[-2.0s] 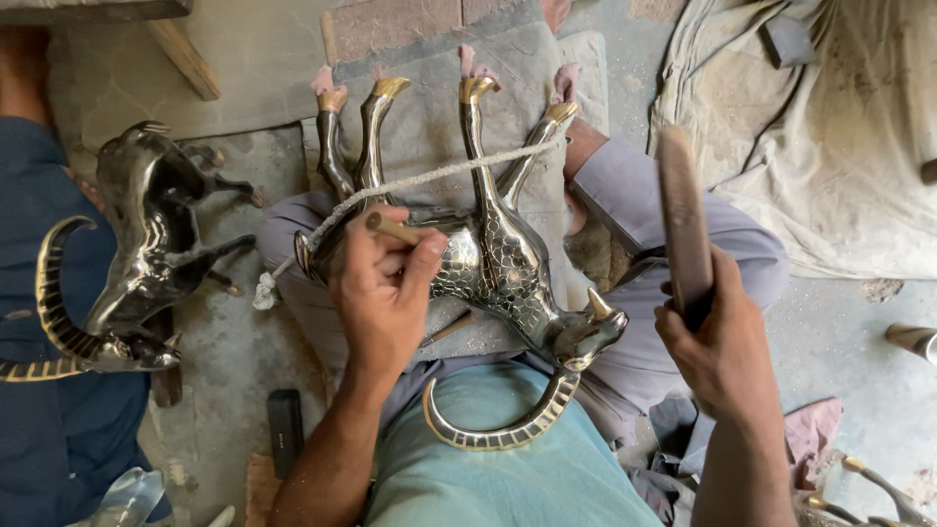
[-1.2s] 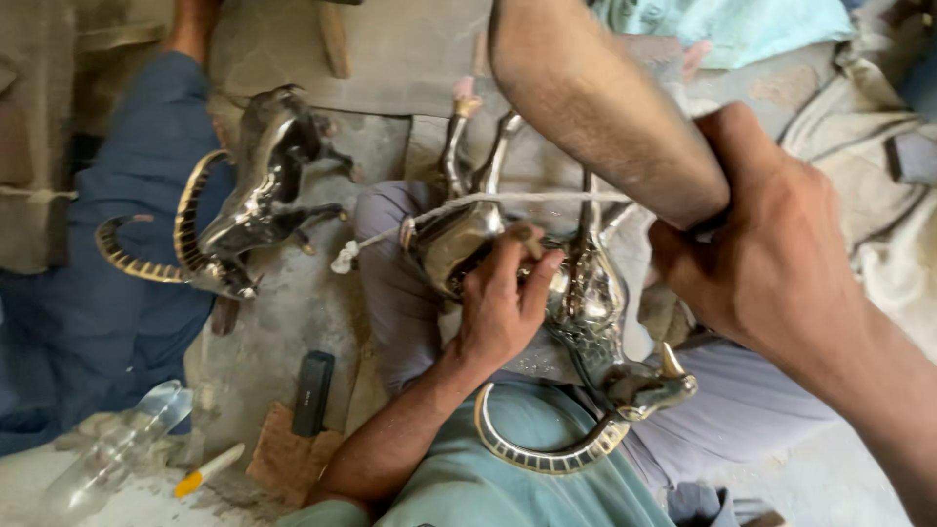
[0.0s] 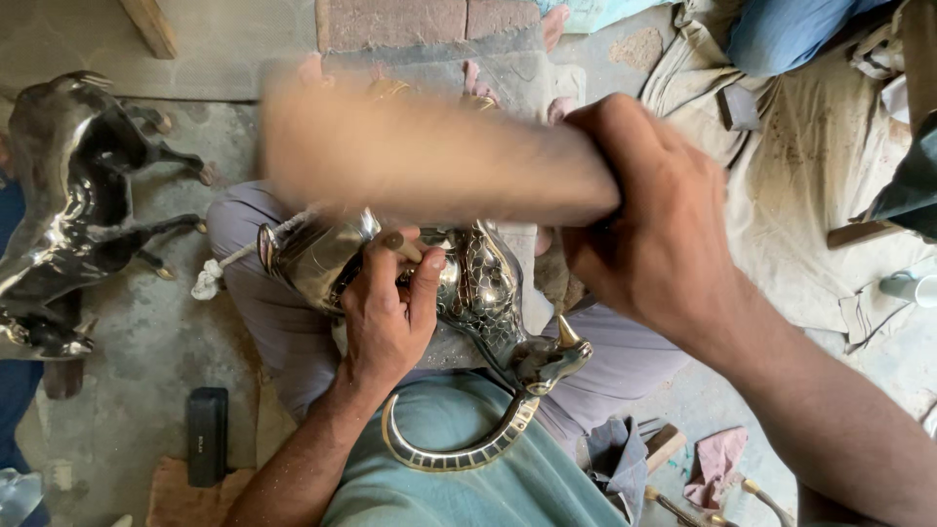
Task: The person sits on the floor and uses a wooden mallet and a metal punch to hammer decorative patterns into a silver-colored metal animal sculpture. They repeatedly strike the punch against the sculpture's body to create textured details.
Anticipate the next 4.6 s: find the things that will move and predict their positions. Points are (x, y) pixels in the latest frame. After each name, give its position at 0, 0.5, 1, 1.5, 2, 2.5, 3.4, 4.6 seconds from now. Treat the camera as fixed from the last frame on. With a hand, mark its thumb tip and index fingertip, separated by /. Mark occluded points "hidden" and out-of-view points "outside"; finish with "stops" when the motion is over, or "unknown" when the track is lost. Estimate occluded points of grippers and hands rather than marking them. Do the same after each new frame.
wooden mallet stick: (512, 173) (540, 205) (619, 177) (577, 174) (577, 145) (554, 158) (565, 172) (543, 114)
metal punch: (404, 247) (386, 238) (366, 228) (432, 242) (396, 239) (409, 248) hidden (408, 244)
left hand: (436, 259)/(416, 246) (438, 261)/(421, 246) (403, 235)/(376, 216) (458, 254)/(436, 233) (429, 244)/(406, 234) (437, 251)/(409, 241) stops
right hand: (550, 192)/(567, 139) (566, 178)/(586, 163) (662, 203)/(654, 145) (661, 176)/(620, 123) (651, 153)/(617, 94) (636, 139)/(579, 112) (620, 142)/(610, 126) (565, 138)/(557, 86)

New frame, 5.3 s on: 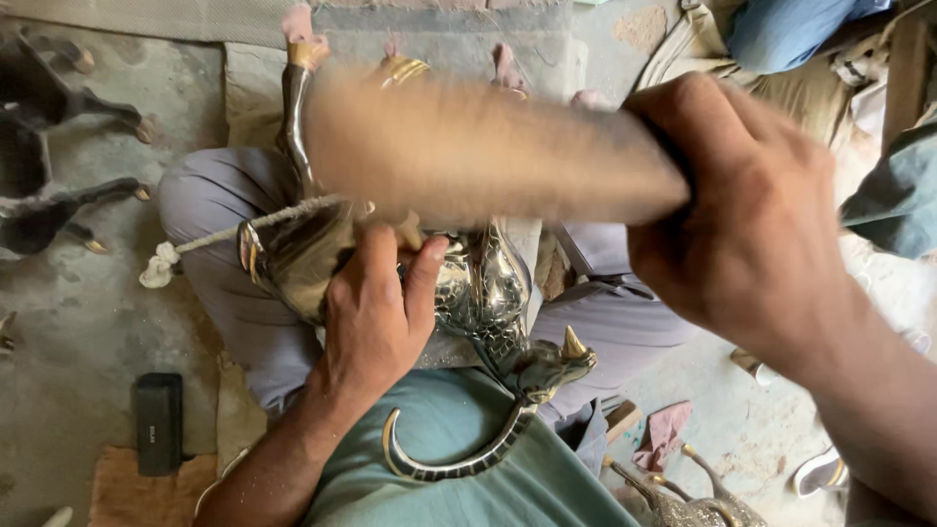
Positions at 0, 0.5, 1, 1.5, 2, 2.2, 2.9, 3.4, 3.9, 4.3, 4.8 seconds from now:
wooden mallet stick: (571, 161) (646, 200) (607, 209) (615, 203) (617, 227) (626, 225) (632, 224) (619, 250) (704, 330) (687, 338) (720, 335)
metal punch: (410, 236) (424, 271) hidden hidden hidden hidden hidden hidden (535, 257) (545, 286) (554, 290)
left hand: (441, 245)/(410, 241) (454, 273)/(430, 262) (457, 275)/(432, 261) (457, 278)/(434, 254) (460, 287)/(442, 252) (458, 289)/(440, 253) (457, 283)/(442, 250) (449, 281)/(432, 265) (514, 293)/(533, 248) (513, 309)/(557, 265) (522, 315)/(570, 268)
right hand: (644, 179)/(638, 149) (653, 212)/(679, 133) (690, 221)/(655, 161) (689, 216)/(664, 162) (676, 212)/(653, 176) (660, 208)/(636, 171) (660, 202)/(658, 177) (668, 263)/(684, 224) (650, 377)/(664, 374) (660, 389)/(712, 344) (658, 378)/(712, 344)

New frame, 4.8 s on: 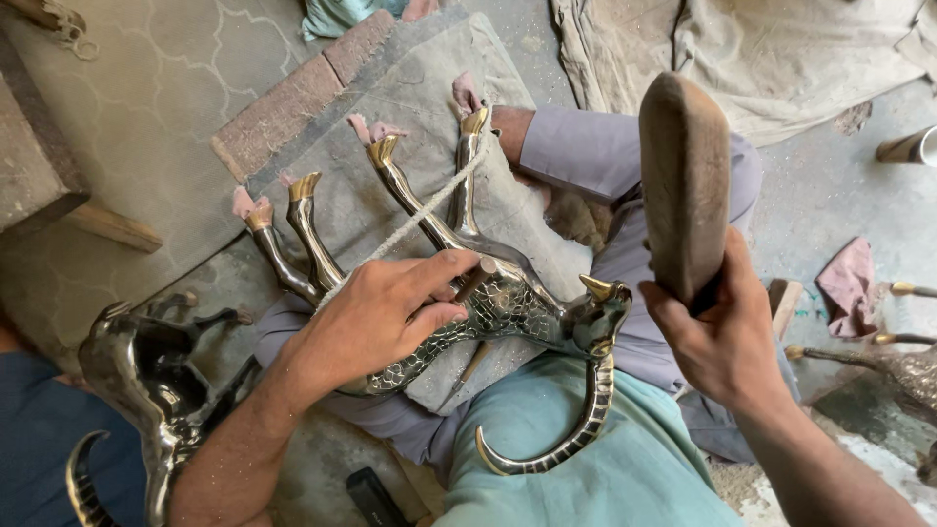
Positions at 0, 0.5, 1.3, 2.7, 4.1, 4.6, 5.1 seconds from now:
wooden mallet stick: (685, 205) (616, 274) (620, 289) (676, 292) (640, 233) (665, 169) (493, 180)
metal punch: (474, 280) (475, 281) (479, 284) (492, 292) (473, 267) (358, 317) (382, 306)
left hand: (462, 315)/(474, 254) (462, 316)/(474, 258) (463, 316)/(482, 260) (463, 320)/(489, 267) (464, 304)/(467, 250) (403, 312)/(355, 298) (416, 300)/(388, 295)
right hand: (651, 284)/(682, 219) (667, 308)/(671, 240) (656, 340)/(670, 269) (671, 345)/(662, 281) (652, 273)/(673, 201) (669, 242)/(684, 171) (538, 163)/(475, 127)

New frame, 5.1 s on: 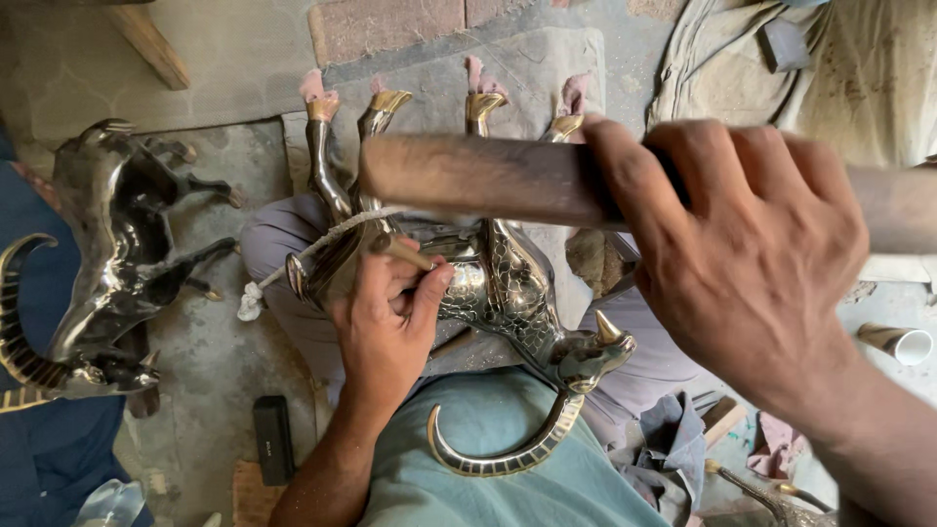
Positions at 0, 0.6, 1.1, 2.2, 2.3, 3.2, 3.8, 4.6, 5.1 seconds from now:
wooden mallet stick: (600, 187) (556, 182) (507, 178) (470, 173) (570, 177) (723, 223) (631, 236) (634, 210) (644, 209)
metal punch: (407, 255) (418, 260) (414, 256) (399, 239) (409, 244) (388, 235) (510, 208) (522, 219) (532, 212)
left hand: (443, 265)/(418, 246) (439, 263)/(415, 262) (439, 260)/(414, 256) (434, 253)/(412, 240) (437, 251)/(415, 249) (433, 251)/(401, 232) (511, 245)/(518, 186) (524, 254)/(516, 212) (526, 250)/(523, 207)
right hand: (649, 193)/(623, 125) (615, 177)/(563, 118) (564, 162)/(527, 71) (562, 178)/(538, 113) (566, 176)/(536, 117) (664, 209)/(655, 138) (637, 275)/(662, 239) (652, 231)/(663, 193) (653, 239)/(662, 201)

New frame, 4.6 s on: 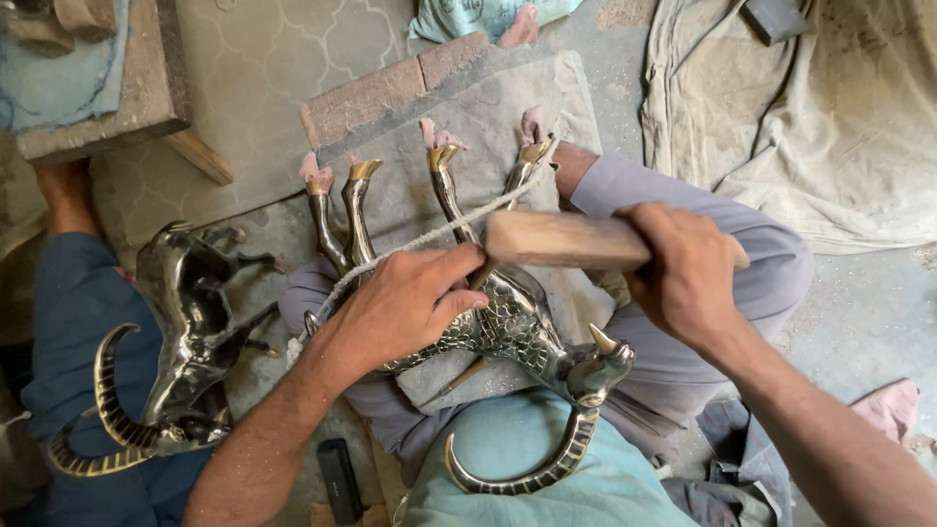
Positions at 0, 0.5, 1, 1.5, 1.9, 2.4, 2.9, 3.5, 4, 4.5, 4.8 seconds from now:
wooden mallet stick: (603, 243) (614, 241) (640, 229) (603, 260) (623, 268) (682, 252) (559, 260) (372, 391) (431, 348) (508, 309) (453, 326)
metal punch: (482, 271) (491, 263) (495, 264) (495, 270) (490, 275) (362, 319) (385, 341) hidden hidden hidden hidden
left hand: (488, 302)/(476, 266) (490, 298)/(482, 259) (489, 301)/(489, 253) (488, 304)/(486, 262) (488, 303)/(491, 261) (394, 321)/(371, 293) (416, 327)/(381, 329) (434, 338)/(422, 340) (432, 324)/(427, 327) stops
right hand: (624, 261)/(627, 224) (630, 268)/(629, 231) (631, 268)/(634, 230) (619, 280)/(626, 248) (640, 294)/(639, 249) (663, 312)/(697, 290) (621, 304)/(596, 235) (409, 352)/(357, 335) (414, 341)/(380, 315) (457, 321)/(424, 299) (457, 318)/(401, 302)

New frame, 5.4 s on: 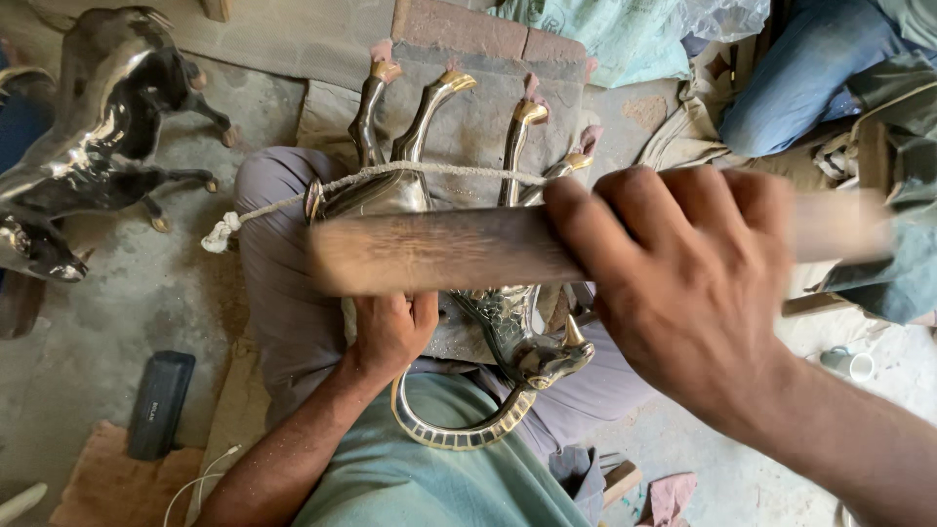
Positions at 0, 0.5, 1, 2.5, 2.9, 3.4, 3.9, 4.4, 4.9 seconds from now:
wooden mallet stick: (578, 239) (597, 222) (559, 192) (639, 213) (656, 207) (656, 215) (648, 158) (735, 292) (648, 360)
metal punch: hidden (401, 235) (419, 240) hidden hidden hidden (448, 231) (435, 206) (552, 270)
left hand: (428, 271)/(419, 264) (434, 249)/(408, 229) (449, 248)/(428, 242) (469, 262)/(448, 231) (473, 259)/(454, 224) (471, 262)/(450, 249) (469, 254)/(452, 235) (459, 228)/(442, 204) (543, 294)/(570, 252)
right hand: (592, 223)/(570, 187) (653, 227)/(630, 177) (631, 204)/(596, 158) (657, 220)/(636, 172) (663, 210)/(631, 175) (669, 210)/(648, 168) (664, 193)/(677, 131) (668, 333)/(718, 344) (613, 404)/(649, 381)

